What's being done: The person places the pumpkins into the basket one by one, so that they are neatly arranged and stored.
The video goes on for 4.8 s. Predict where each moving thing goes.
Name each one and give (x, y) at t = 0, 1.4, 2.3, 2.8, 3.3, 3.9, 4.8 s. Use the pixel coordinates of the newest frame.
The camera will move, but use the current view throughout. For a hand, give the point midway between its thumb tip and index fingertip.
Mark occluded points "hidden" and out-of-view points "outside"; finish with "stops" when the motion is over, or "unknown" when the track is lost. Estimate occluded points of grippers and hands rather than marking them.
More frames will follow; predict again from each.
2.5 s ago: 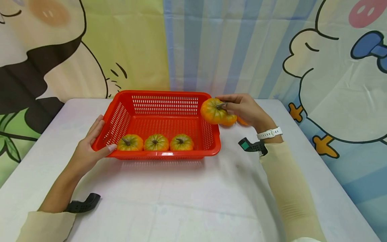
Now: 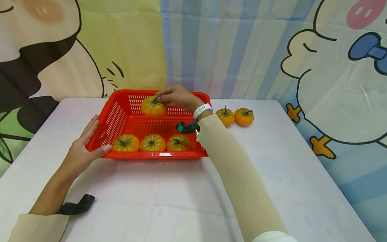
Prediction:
small orange pumpkin: (154, 107) (145, 129) (140, 128) (134, 127) stops
right hand: (155, 98) (142, 122) (144, 123) (141, 121) (141, 121) (155, 108) (173, 92)

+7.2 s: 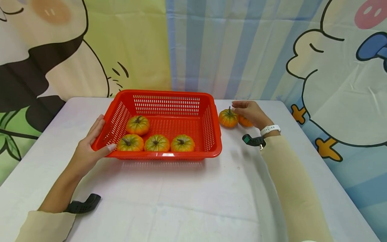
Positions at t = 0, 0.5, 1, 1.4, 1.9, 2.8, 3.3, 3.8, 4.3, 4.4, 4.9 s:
small orange pumpkin: (228, 118) (225, 121) (224, 121) (225, 120) (226, 112) (221, 95) (209, 96) (195, 96) (185, 98) (182, 100) (173, 106)
right hand: (231, 107) (225, 112) (224, 114) (225, 113) (230, 105) (225, 89) (212, 89) (198, 89) (187, 90) (184, 91) (172, 98)

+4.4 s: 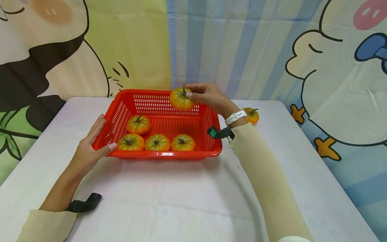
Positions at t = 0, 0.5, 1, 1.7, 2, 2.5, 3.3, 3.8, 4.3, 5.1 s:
small orange pumpkin: (182, 99) (173, 106) (166, 110) (163, 120) (165, 124) (166, 126) (161, 126) stops
right hand: (184, 91) (172, 98) (164, 102) (159, 113) (160, 117) (162, 120) (163, 120) (163, 119) (164, 110) (163, 102)

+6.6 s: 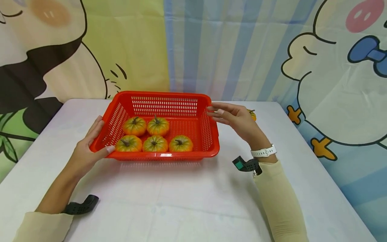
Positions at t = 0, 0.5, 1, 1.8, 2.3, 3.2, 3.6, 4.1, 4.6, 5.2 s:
small orange pumpkin: (252, 116) (252, 116) (252, 116) (252, 116) (252, 116) (245, 117) (243, 117) (241, 118) (239, 116) (236, 114)
right hand: (212, 108) (235, 104) (254, 102) (264, 110) (257, 114) (253, 113) (251, 114) (248, 115) (245, 114) (242, 112)

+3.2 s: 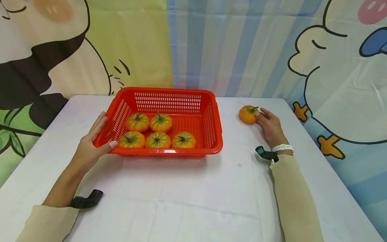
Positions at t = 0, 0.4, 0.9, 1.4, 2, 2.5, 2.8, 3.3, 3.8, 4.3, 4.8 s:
small orange pumpkin: (249, 114) (247, 114) (245, 115) (242, 114) (239, 111) (234, 105) (232, 105) (227, 100) (220, 101) (208, 97) (199, 98)
right hand: (258, 110) (255, 111) (253, 112) (250, 111) (247, 109) (243, 102) (241, 101) (237, 96) (229, 97) (217, 93) (206, 93)

